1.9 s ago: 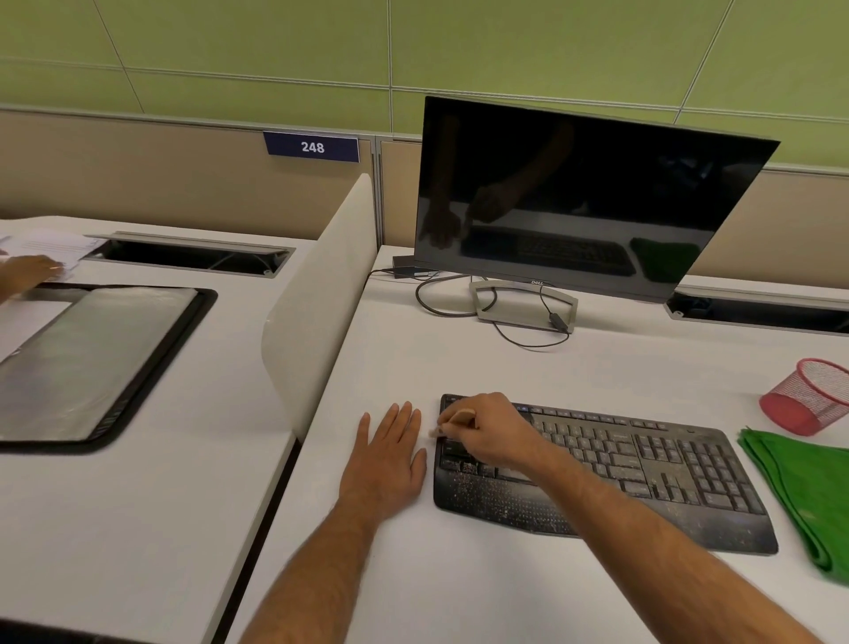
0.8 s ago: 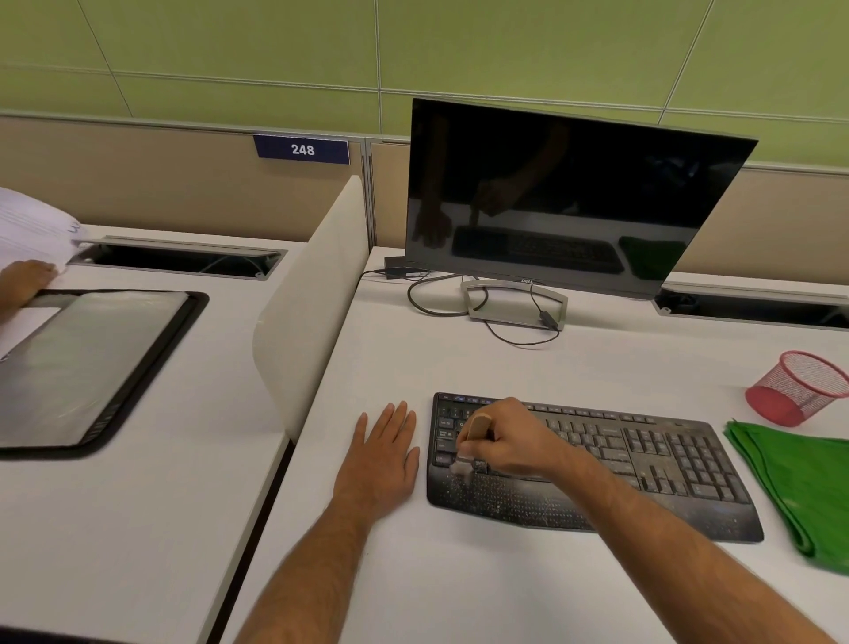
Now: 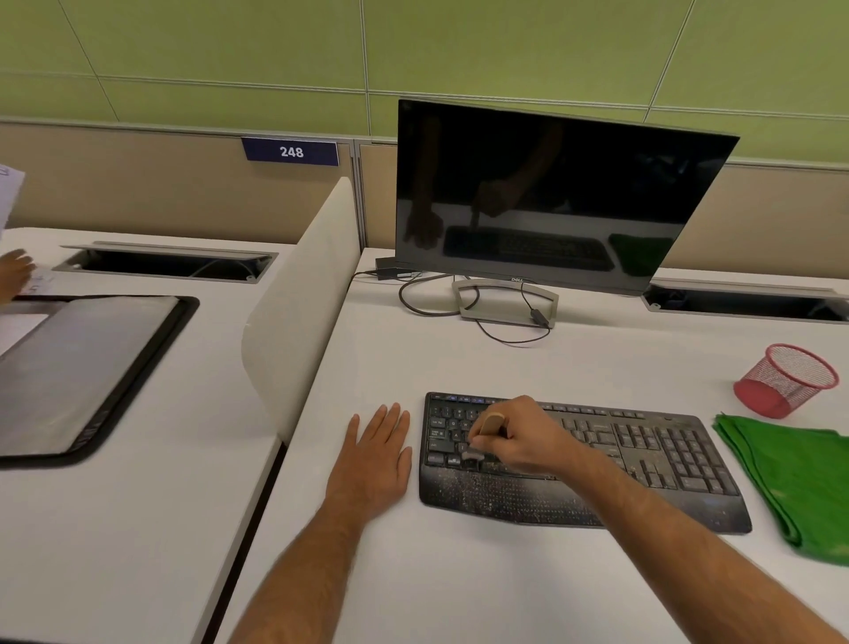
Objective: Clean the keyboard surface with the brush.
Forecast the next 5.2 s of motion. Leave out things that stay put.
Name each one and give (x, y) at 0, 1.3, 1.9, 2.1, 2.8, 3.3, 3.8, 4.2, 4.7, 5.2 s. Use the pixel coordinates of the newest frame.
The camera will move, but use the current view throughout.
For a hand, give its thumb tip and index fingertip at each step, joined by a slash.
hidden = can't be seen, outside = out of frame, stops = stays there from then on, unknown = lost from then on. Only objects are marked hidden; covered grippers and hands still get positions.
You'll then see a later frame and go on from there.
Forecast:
small wooden-handled brush: (482, 440) (488, 441) (476, 438) (472, 439) (462, 433) (455, 432) (444, 445) (459, 441) (484, 437) (507, 446)
right hand: (476, 440)/(473, 445) (487, 441)/(483, 462) (476, 431)/(468, 450) (471, 437)/(468, 456) (463, 428)/(451, 447) (445, 430)/(440, 439) (433, 448)/(431, 449) (450, 444)/(448, 448) (475, 437)/(474, 442) (495, 450)/(494, 454)

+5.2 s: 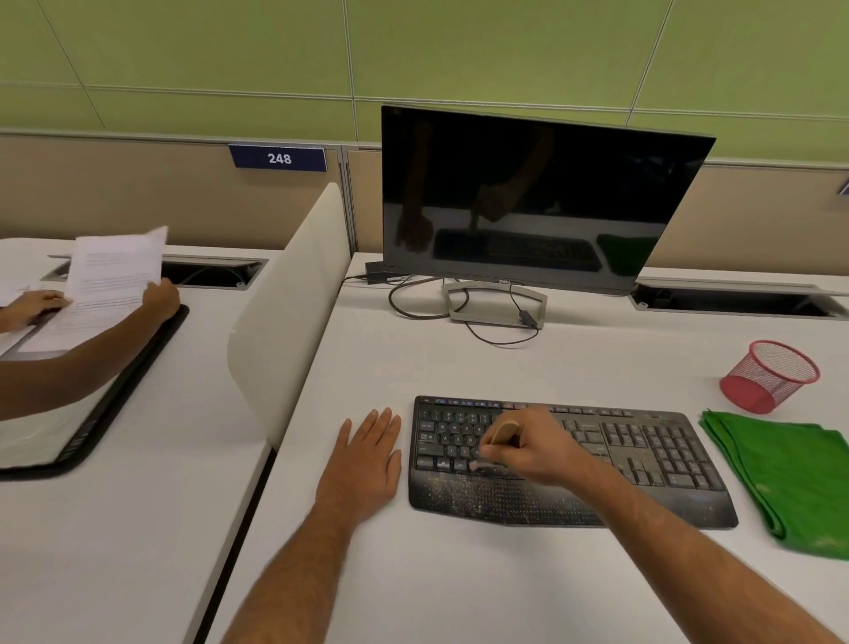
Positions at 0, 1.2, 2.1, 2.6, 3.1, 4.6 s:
small wooden-handled brush: (494, 446) (522, 423) (513, 400) (508, 405) (504, 398) (513, 408)
left hand: (395, 450)/(393, 416) (398, 445)/(394, 433) (406, 422)/(411, 402) (408, 421)/(413, 396) stops
right hand: (482, 451)/(481, 455) (516, 421)/(511, 420) (503, 403)/(500, 405) (500, 408)/(500, 413) (502, 397)/(497, 413) (514, 408)/(508, 425)

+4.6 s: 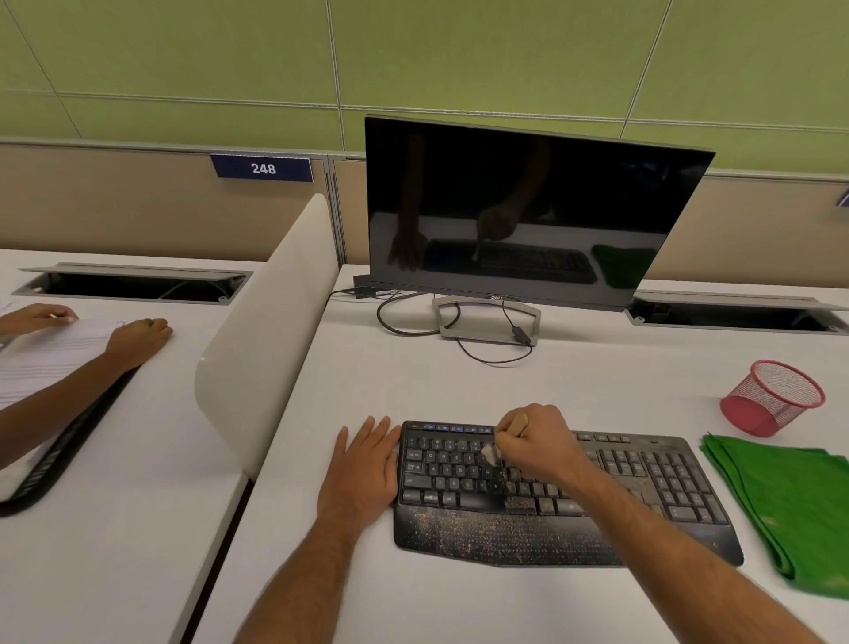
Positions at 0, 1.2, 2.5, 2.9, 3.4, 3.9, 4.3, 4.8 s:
small wooden-handled brush: (504, 440) (521, 412) (534, 413) (535, 405) (544, 416) (546, 415) (542, 423) (534, 419)
left hand: (391, 451)/(400, 420) (463, 442)/(451, 410) stops
right hand: (505, 438)/(499, 459) (515, 409)/(511, 413) (526, 408)/(526, 417) (530, 408)/(527, 415) (540, 411)/(540, 419) (540, 416)/(537, 421) (535, 424)/(534, 427) (528, 420)/(525, 423)

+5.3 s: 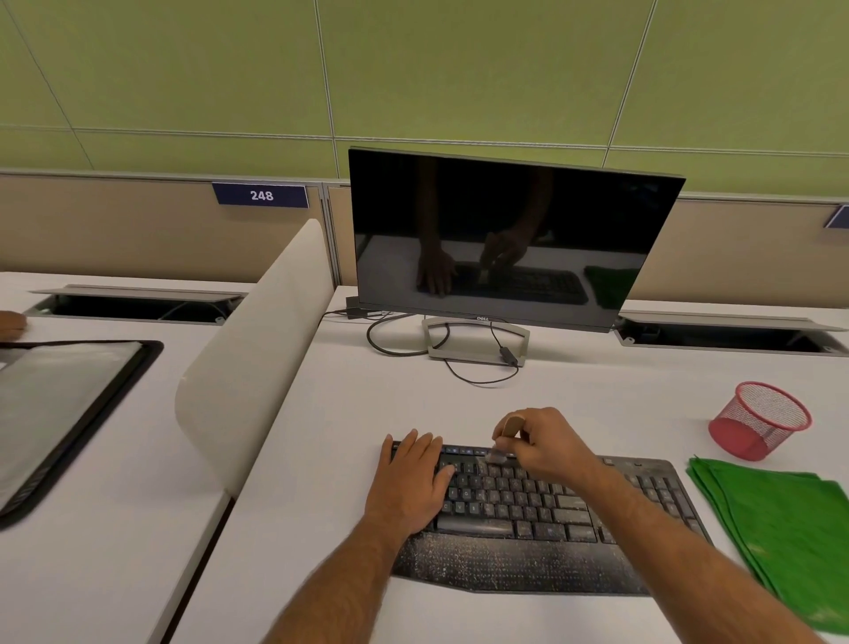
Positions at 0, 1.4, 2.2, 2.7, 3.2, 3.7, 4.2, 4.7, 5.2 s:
small wooden-handled brush: (504, 444) (503, 447) (488, 428) (490, 437) (504, 429) (516, 433) (528, 434) (523, 443) (529, 452)
right hand: (497, 440)/(493, 442) (501, 446)/(502, 450) (491, 430)/(479, 441) (496, 435)/(483, 448) (509, 433)/(497, 446) (522, 428)/(511, 443) (533, 432)/(522, 444) (519, 443)/(515, 448) (520, 456)/(517, 460)

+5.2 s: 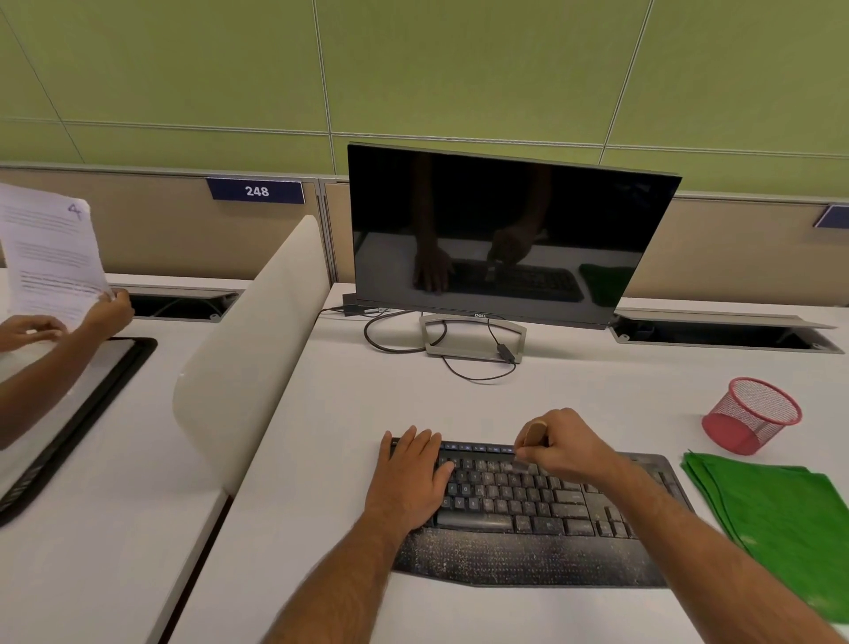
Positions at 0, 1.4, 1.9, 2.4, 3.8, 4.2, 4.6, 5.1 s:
small wooden-handled brush: (528, 447) (494, 447) (487, 443) (525, 441) (511, 440) (501, 444) (499, 448) (490, 444)
right hand: (519, 452)/(516, 456) (485, 443)/(482, 446) (484, 438)/(479, 439) (521, 437)/(523, 443) (517, 438)/(509, 456) (504, 439)/(496, 458) (503, 440)/(495, 459) (491, 438)/(484, 449)

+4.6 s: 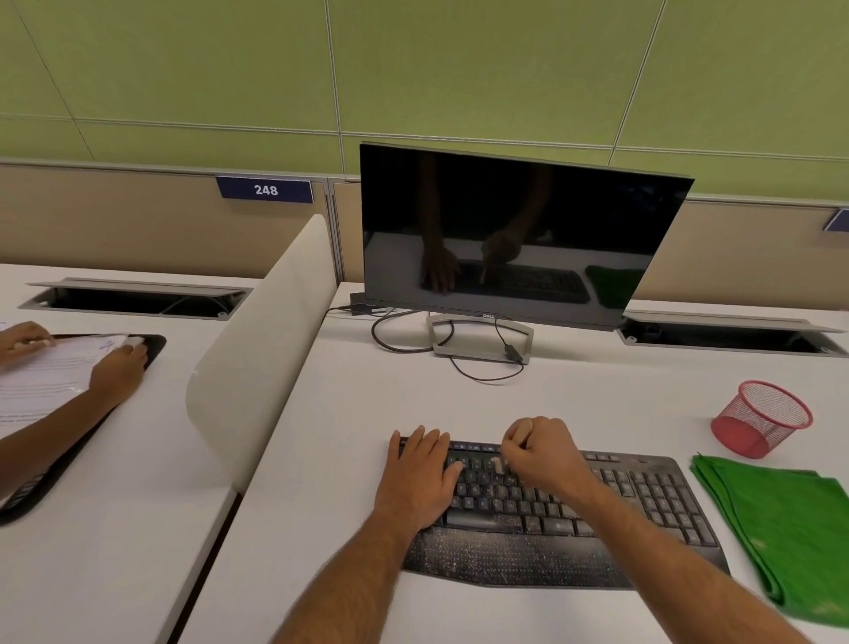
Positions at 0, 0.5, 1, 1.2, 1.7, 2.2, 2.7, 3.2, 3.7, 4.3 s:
small wooden-handled brush: (509, 449) (500, 444) (514, 458) (528, 458) (552, 450) (549, 459) (540, 462) (530, 466) (504, 464) (504, 449)
right hand: (513, 440)/(505, 459) (501, 438)/(494, 449) (511, 458)/(509, 459) (525, 456)/(523, 458) (550, 444)/(545, 460) (546, 455)/(544, 471) (529, 465)/(527, 468) (520, 460)/(518, 468) (498, 463)/(495, 466) (499, 445)/(500, 459)

